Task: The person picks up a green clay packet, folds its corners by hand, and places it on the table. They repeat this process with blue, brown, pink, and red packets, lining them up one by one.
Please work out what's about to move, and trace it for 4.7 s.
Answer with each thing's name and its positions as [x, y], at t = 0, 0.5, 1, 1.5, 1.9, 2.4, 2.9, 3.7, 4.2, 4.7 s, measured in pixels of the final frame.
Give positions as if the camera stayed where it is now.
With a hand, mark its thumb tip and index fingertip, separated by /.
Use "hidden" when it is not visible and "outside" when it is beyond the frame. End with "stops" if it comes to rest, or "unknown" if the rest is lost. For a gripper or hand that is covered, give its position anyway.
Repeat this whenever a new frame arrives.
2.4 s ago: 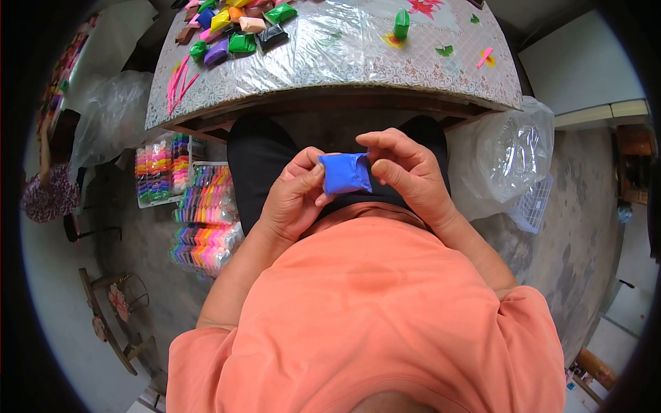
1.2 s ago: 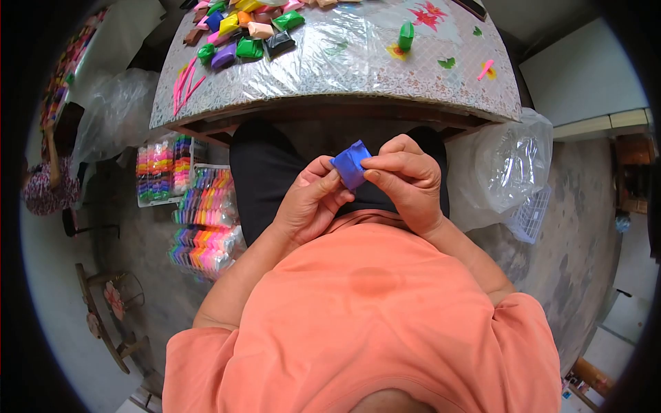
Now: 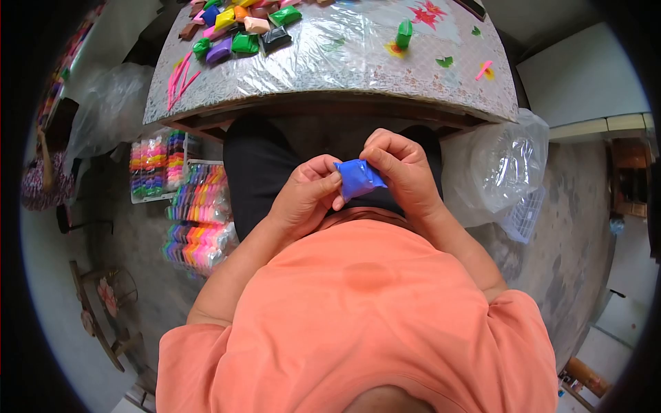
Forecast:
blue clay packet: [358, 178] [360, 153] [377, 41] [393, 33] stops
purple clay packet: [219, 51] [219, 51] [219, 51] [219, 51] [219, 51] [219, 51] [219, 51] [234, 84] [323, 160] [327, 182]
left hand: [339, 173]/[340, 172] [342, 147]/[343, 150] [361, 31]/[356, 37] [392, 20]/[386, 23] [397, 22]/[390, 26] [374, 31]/[378, 25] [336, 39]/[345, 27] [233, 98]/[223, 89] [318, 155]/[324, 133] [309, 171]/[330, 181]
right hand: [369, 154]/[364, 158] [378, 145]/[366, 132] [453, 54]/[455, 48] [445, 59]/[449, 55] [446, 59]/[448, 54] [445, 59]/[446, 54] [443, 59]/[443, 54] [444, 61]/[443, 58] [366, 163]/[362, 130] [343, 177]/[333, 163]

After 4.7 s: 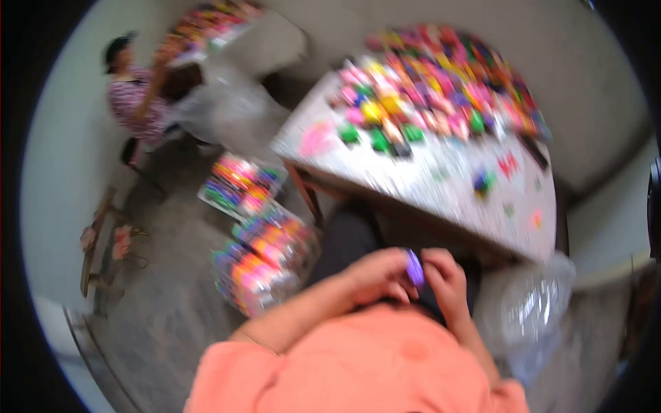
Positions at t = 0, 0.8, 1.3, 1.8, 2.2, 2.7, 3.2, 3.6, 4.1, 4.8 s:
purple clay packet: [414, 268] [426, 272] [436, 277] [434, 263] [433, 261] [431, 264] [432, 273] [428, 252] [458, 181] [475, 176]
left hand: [410, 256]/[418, 268] [419, 258]/[425, 271] [424, 265]/[424, 269] [424, 261]/[419, 267] [426, 267]/[427, 268] [426, 265]/[426, 267] [425, 267]/[419, 271] [420, 246]/[417, 251] [459, 168]/[459, 168] [471, 166]/[477, 168]
right hand: [427, 269]/[424, 258] [438, 277]/[437, 268] [452, 271]/[451, 270] [449, 278]/[453, 260] [444, 280]/[449, 271] [463, 270]/[461, 263] [445, 271]/[444, 264] [467, 249]/[461, 242] [520, 212]/[519, 207] [512, 214]/[512, 209]

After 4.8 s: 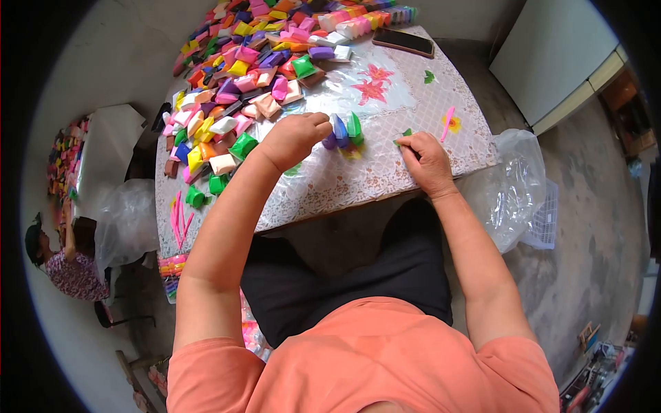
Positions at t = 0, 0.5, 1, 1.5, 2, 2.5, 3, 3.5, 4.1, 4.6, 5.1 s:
left hand: [312, 136]/[321, 134] [306, 130]/[320, 119] [291, 287]/[288, 278] [253, 277]/[260, 274] [265, 269]/[272, 268] [279, 285]/[284, 285] [278, 280]/[289, 287] [275, 285]/[288, 290] [286, 285]/[289, 282] [288, 288]/[290, 288] [233, 273]/[232, 269]

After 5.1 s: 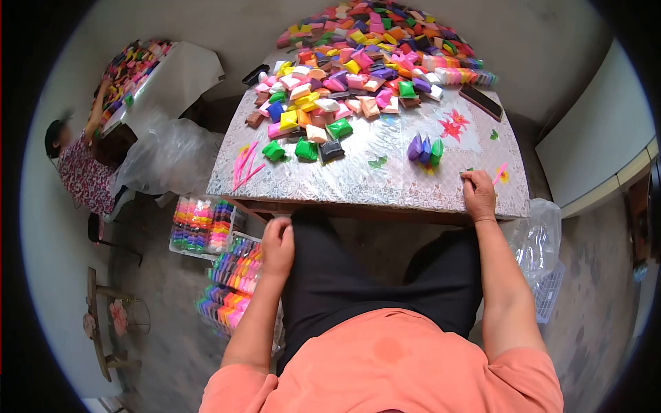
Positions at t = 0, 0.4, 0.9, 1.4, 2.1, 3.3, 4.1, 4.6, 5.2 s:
brown clay packet: [321, 120] [321, 120] [321, 120] [321, 120] hidden [382, 228] [397, 252] [401, 265] [395, 246]
left hand: [288, 228]/[288, 225] [350, 157]/[344, 133] [327, 152]/[317, 131] [325, 149]/[322, 132] [325, 116]/[321, 110] [380, 242]/[384, 215] [381, 255]/[390, 250] [385, 258]/[388, 263] [378, 249]/[377, 254]
right hand: [469, 180]/[466, 178] [470, 180]/[467, 177] [469, 179]/[467, 177] [470, 179]/[468, 176] [471, 179]/[468, 177] [433, 232]/[428, 210] [408, 265]/[410, 258] [413, 268]/[409, 254] [419, 261]/[422, 235]

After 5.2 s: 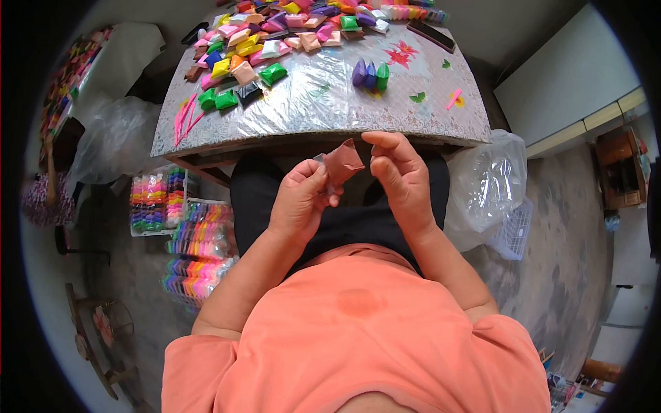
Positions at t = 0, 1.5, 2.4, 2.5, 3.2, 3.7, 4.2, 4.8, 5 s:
brown clay packet: [342, 163] [359, 180] [357, 172] [357, 172] [341, 71] [352, 70] [346, 73] stops
left hand: [323, 166]/[323, 173] [346, 184]/[346, 185] [346, 181]/[343, 184] [345, 180]/[344, 183] [326, 59]/[331, 62] [345, 71]/[350, 71] [334, 72]/[334, 52] [349, 87]/[347, 68] [346, 86]/[347, 72]
right hand: [368, 165]/[368, 139] [374, 170]/[362, 144] [364, 189]/[364, 175] [362, 187]/[363, 175] [411, 101]/[413, 95] stops

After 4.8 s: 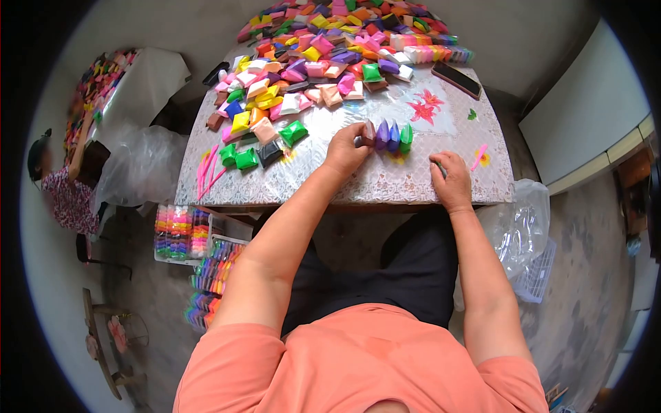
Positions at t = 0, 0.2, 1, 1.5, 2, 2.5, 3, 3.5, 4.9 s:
left hand: [371, 150]/[368, 128] [368, 148]/[369, 133] [328, 155]/[326, 135] [289, 153]/[289, 132] [283, 145]/[284, 127] [279, 147]/[280, 128] [279, 147]/[279, 128] [282, 152]/[277, 129] [277, 150]/[276, 130]
right hand: [435, 167]/[434, 159] [434, 166]/[434, 159] [434, 167]/[433, 160] [435, 168]/[435, 160] [437, 166]/[438, 152] stops

